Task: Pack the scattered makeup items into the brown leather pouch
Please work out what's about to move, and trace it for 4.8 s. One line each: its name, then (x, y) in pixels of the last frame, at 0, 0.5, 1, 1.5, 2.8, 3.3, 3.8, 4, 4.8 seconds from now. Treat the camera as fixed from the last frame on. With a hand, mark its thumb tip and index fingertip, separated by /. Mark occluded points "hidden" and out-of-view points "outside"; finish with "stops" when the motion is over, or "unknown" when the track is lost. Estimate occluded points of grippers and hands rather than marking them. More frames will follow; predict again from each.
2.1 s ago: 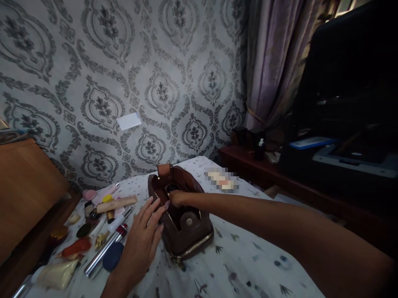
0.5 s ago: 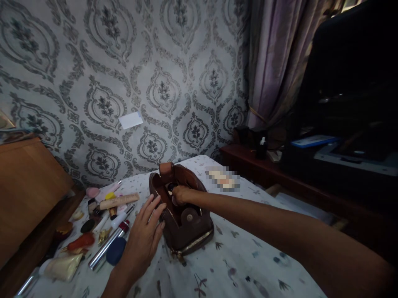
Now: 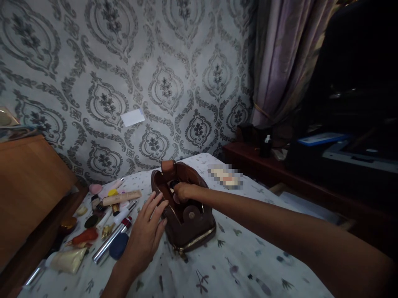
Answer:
left hand: (163, 218)/(169, 202) (162, 218)/(169, 202) (162, 218)/(169, 202) (162, 218)/(169, 202) (164, 222)/(166, 200) (164, 224)/(164, 201) (137, 231)/(138, 211) (110, 227)/(114, 214) (57, 236)/(58, 227)
right hand: (173, 200)/(175, 196) (176, 199)/(176, 194) (184, 204)/(174, 195) (182, 203)/(174, 194) unknown

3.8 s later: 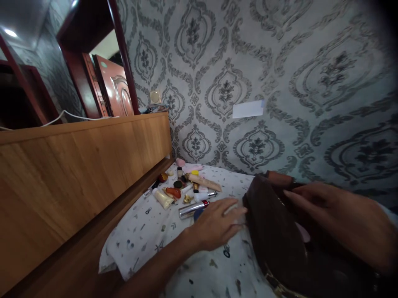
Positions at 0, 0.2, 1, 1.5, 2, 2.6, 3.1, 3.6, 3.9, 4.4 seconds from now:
left hand: (241, 227)/(246, 209) (209, 203)/(213, 194) (160, 181)/(162, 176) (162, 184)/(164, 179) (165, 181)/(170, 175) (164, 179)/(163, 171) unknown
right hand: (279, 189)/(294, 203) (260, 238)/(257, 242) (201, 239)/(197, 242) unknown

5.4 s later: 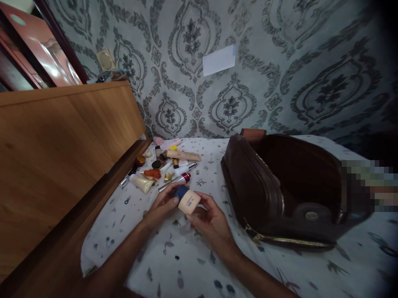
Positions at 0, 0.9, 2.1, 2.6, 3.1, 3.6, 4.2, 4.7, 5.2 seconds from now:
cream jar with blue lid: (187, 199) (185, 200) (187, 199) (195, 191) (317, 124) (278, 154) (270, 158) (265, 162) (266, 161)
left hand: (178, 198)/(185, 184) (178, 200)/(181, 183) (186, 208)/(180, 185) (190, 193)/(184, 174) (302, 138)/(303, 108) (263, 161)/(275, 150) (262, 155)/(272, 152) (266, 156)/(279, 152) (264, 157)/(275, 151)
right hand: (187, 213)/(193, 195) (187, 212)/(190, 194) (197, 209)/(197, 192) (203, 211)/(197, 193) (202, 207)/(196, 200) (205, 206)/(196, 205) (204, 208)/(194, 209) (203, 209)/(195, 212) (204, 210)/(195, 212)

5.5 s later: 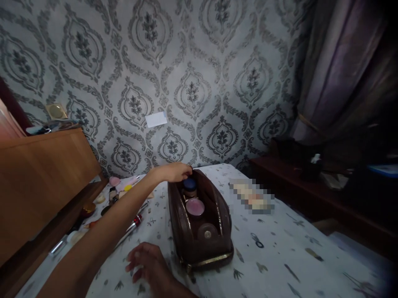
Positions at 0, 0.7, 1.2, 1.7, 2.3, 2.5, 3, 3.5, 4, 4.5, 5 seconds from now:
foundation bottle with black cap: (113, 194) (113, 194) (113, 194) (113, 194) (113, 194) (113, 194) (113, 194) (113, 194) (112, 192) (106, 185) (112, 192)
silver cylinder bottle with red end: (129, 230) (129, 230) (129, 230) (121, 234) (112, 241) (113, 240) (111, 243) (113, 241) (114, 243) (114, 242) (101, 248)
long peach cosmetic tube: (131, 196) (131, 196) (131, 196) (131, 196) (131, 196) (123, 195) (130, 202) (135, 198) (141, 194) stops
left hand: (184, 178)/(191, 179) (158, 207)/(165, 190) (115, 222)/(121, 218) (125, 237)/(123, 229) (103, 253)/(112, 238) (115, 249)/(116, 236) (114, 247)/(115, 239) (122, 244)/(119, 233) (135, 238)/(131, 229) (135, 240)/(130, 227) (95, 222)/(102, 225)
right hand: (133, 253)/(132, 258) (137, 252)/(136, 252) (140, 243)/(138, 242) (135, 244)/(136, 242) (129, 205)/(128, 195) (130, 199)/(129, 189) (138, 197)/(131, 196) (119, 191)/(116, 189) (106, 198)/(111, 188) (102, 188)/(108, 184) (107, 197)/(109, 195)

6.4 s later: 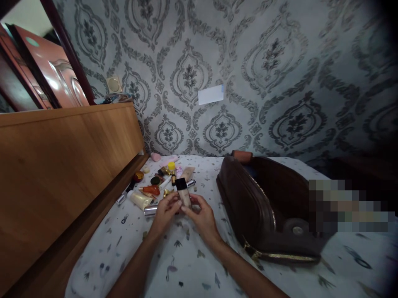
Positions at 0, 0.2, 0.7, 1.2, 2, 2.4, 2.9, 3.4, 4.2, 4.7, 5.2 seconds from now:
foundation bottle with black cap: (183, 193) (183, 194) (181, 198) (189, 204) (239, 152) (295, 161) (255, 178) (243, 179) (243, 180) hidden hidden
left hand: (182, 201)/(183, 192) (183, 202)/(183, 193) (180, 200)/(178, 192) (188, 201)/(182, 191) (243, 148)/(222, 137) (297, 163)/(297, 157) (251, 169)/(262, 174) (247, 163)/(245, 168) (245, 164)/(245, 170) (247, 165)/(246, 170) (241, 166)/(244, 171)
right hand: (182, 206)/(186, 195) (181, 209)/(185, 196) (183, 214)/(184, 198) (193, 225)/(192, 210) (192, 222)/(193, 208) (195, 222)/(194, 215) (194, 222)/(192, 218) (194, 222)/(191, 219) (247, 266)/(248, 288) unknown

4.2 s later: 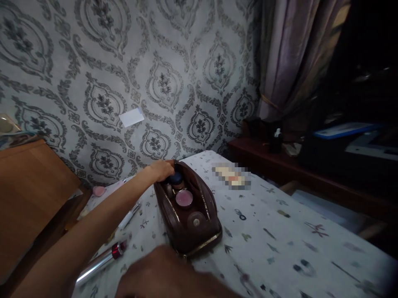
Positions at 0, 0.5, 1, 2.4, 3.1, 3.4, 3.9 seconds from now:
left hand: (165, 175)/(168, 179) (167, 174)/(169, 178) (163, 177)/(168, 180) (167, 187)/(174, 172) (170, 192)/(174, 173) (174, 197)/(174, 173) unknown

